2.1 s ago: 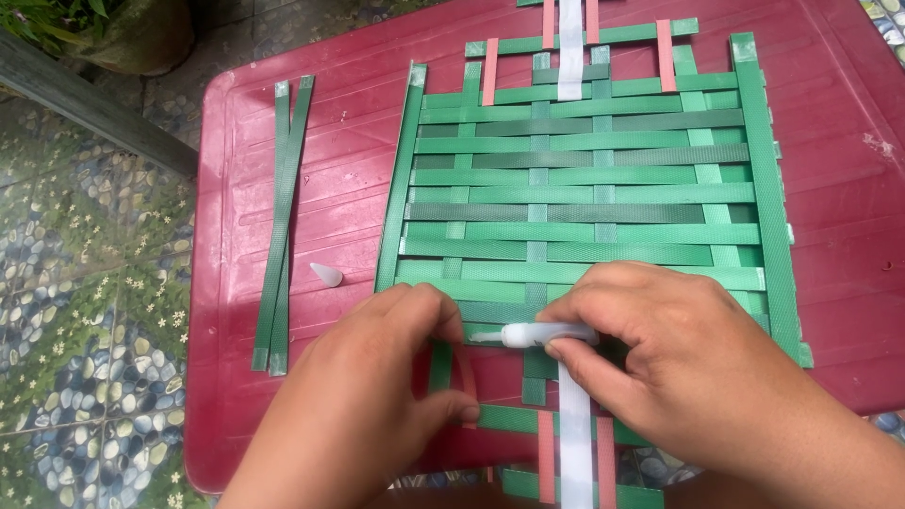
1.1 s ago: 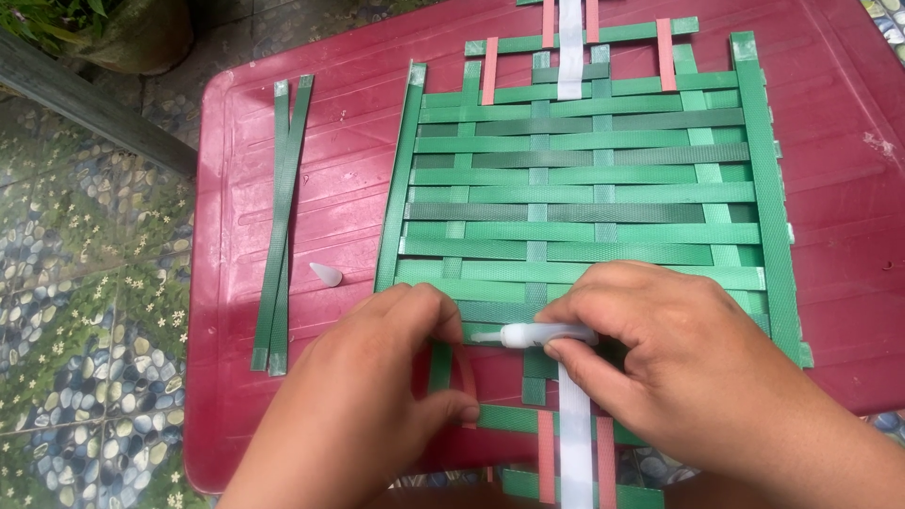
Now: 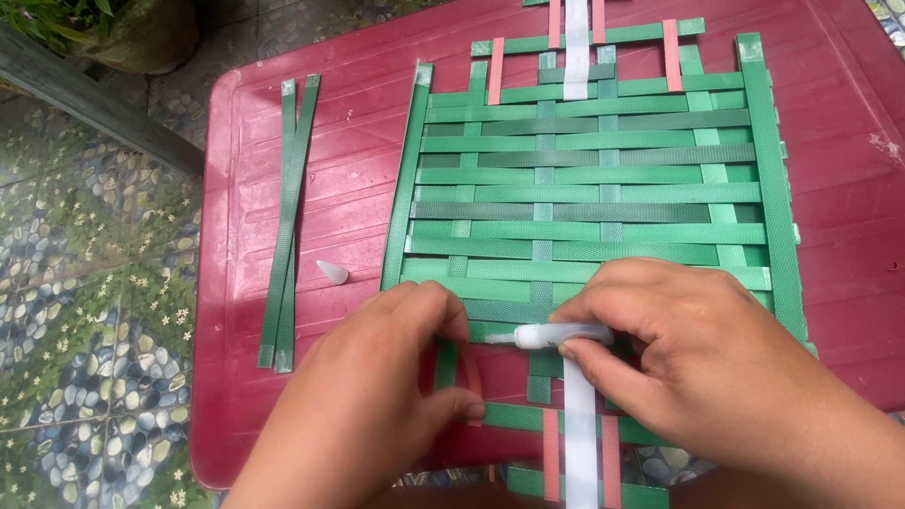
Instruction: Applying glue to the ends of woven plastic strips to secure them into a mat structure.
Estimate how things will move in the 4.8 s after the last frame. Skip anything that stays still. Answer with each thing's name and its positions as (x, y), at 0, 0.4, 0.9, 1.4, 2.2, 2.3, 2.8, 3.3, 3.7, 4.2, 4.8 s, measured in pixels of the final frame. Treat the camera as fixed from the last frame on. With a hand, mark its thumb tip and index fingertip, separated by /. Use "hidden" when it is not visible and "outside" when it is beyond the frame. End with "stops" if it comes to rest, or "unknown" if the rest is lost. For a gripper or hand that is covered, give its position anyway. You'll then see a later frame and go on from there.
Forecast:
small white glue bottle: (554, 334) (557, 323) (558, 332) (590, 280) (559, 257) (559, 257) (540, 269) (511, 312) (512, 318) (512, 331) (315, 246)
translucent conical glue cap: (334, 271) (334, 271) (334, 271) (334, 271) (334, 271) (334, 271) (372, 276) (436, 285) (436, 292) (451, 305) (298, 221)
left hand: (470, 410)/(451, 352) (469, 412)/(451, 350) (469, 412)/(451, 350) (473, 410)/(461, 340) (476, 411)/(474, 330) (481, 405)/(470, 331) (336, 281)/(343, 259) (417, 290)/(420, 280) (416, 296)/(417, 285) (484, 322)/(486, 301) (333, 261)/(322, 263)
right hand: (562, 344)/(553, 329) (569, 336)/(562, 320) (566, 343)/(556, 327) (602, 301)/(587, 286) (571, 283)/(558, 251) (565, 290)/(555, 252) (542, 307)/(536, 263) (516, 344)/(513, 311) (516, 349)/(511, 318) (510, 350)/(506, 321) (551, 296)/(529, 249)

